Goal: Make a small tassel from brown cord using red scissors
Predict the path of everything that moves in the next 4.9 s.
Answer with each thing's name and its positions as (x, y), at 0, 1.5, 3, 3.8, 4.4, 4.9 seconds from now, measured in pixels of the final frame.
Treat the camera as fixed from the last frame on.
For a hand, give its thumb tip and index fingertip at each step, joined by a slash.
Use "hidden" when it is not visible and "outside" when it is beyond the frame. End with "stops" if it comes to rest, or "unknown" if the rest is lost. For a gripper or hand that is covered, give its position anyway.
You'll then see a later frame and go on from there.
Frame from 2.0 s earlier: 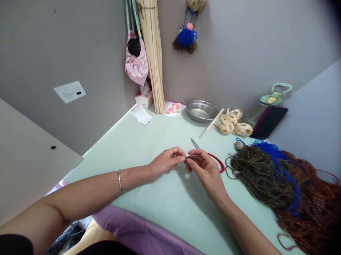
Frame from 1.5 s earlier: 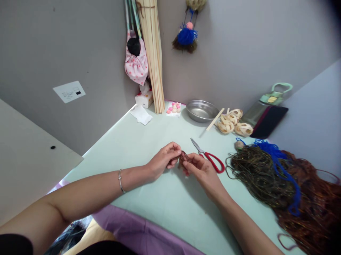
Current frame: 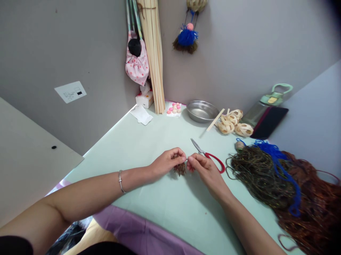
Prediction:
small brown cord tassel: (180, 166) (175, 162) (176, 164) (177, 165) (179, 168) (179, 168)
left hand: (189, 157)/(185, 161) (185, 150)/(181, 153) (186, 154)/(184, 156) (187, 156)/(184, 158) (189, 160)/(184, 160) (188, 159)/(185, 161)
right hand: (187, 157)/(189, 169) (186, 160)/(187, 162) (185, 162)/(188, 165) (188, 157)/(189, 163) stops

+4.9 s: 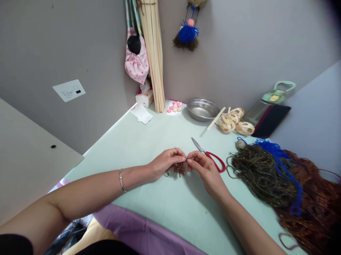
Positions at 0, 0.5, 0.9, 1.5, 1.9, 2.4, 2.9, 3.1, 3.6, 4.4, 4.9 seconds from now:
small brown cord tassel: (180, 166) (178, 166) (177, 167) (178, 166) (176, 163) (179, 168) (179, 167) (181, 176) (177, 162) (185, 165) (182, 163)
left hand: (188, 158)/(185, 159) (190, 157)/(186, 159) (190, 158)/(186, 160) (190, 156)/(185, 158) (188, 155)/(183, 157) (190, 162)/(185, 160) (192, 164)/(184, 157) (193, 172)/(187, 165) (186, 151)/(182, 155) (189, 157)/(185, 158) (187, 155)/(185, 156)
right hand: (187, 159)/(188, 159) (186, 159)/(188, 161) (189, 158)/(191, 159) (185, 161)/(187, 159) (197, 158)/(195, 158) (190, 157)/(192, 157) (191, 153)/(191, 159) (185, 159)/(184, 159) (186, 159)/(187, 164) (188, 156)/(190, 161) (187, 159)/(190, 154)

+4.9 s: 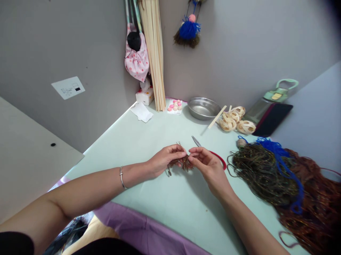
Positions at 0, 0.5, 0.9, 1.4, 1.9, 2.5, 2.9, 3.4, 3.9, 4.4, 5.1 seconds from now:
small brown cord tassel: (183, 161) (183, 161) (179, 158) (182, 169) (183, 166) stops
left hand: (188, 154)/(186, 155) (189, 153)/(186, 155) (186, 151)/(183, 150) (191, 161)/(187, 160) (191, 158)/(186, 158) (190, 156)/(186, 156) (188, 156)/(186, 156) (191, 159)/(186, 158) (191, 159)/(187, 159) (188, 156)/(185, 158) (189, 155)/(185, 154)
right hand: (188, 157)/(191, 152) (192, 153)/(190, 159) (182, 163)/(185, 165) (189, 154)/(193, 168) (189, 156)/(192, 157) (189, 159)/(192, 154) (187, 160)/(191, 156) (191, 153)/(193, 166) (189, 156)/(191, 160) (187, 159)/(190, 155) (188, 159)/(188, 157)

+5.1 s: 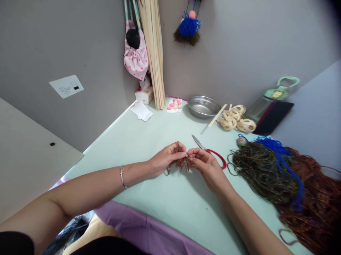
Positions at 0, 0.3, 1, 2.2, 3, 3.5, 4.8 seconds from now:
left hand: (189, 153)/(185, 152) (191, 156)/(185, 155) (191, 157)/(187, 157) (191, 156)/(185, 156) (192, 162)/(188, 161) (188, 151)/(185, 152) (191, 157)/(186, 157)
right hand: (188, 158)/(188, 155) (193, 155)/(193, 156) (189, 154)/(190, 158) (201, 153)/(201, 153) (195, 151)/(192, 151) (192, 152)/(191, 157) (190, 153)/(190, 161)

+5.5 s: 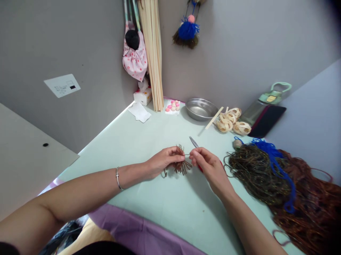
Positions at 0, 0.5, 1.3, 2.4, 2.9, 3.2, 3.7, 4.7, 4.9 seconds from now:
right hand: (191, 153)/(190, 158) (185, 159)/(186, 162) (187, 157)/(188, 158) (184, 162)/(185, 160) (187, 155)/(188, 161) (184, 160)/(186, 164) (192, 152)/(191, 157) (186, 156)/(187, 161) (186, 157)/(186, 161)

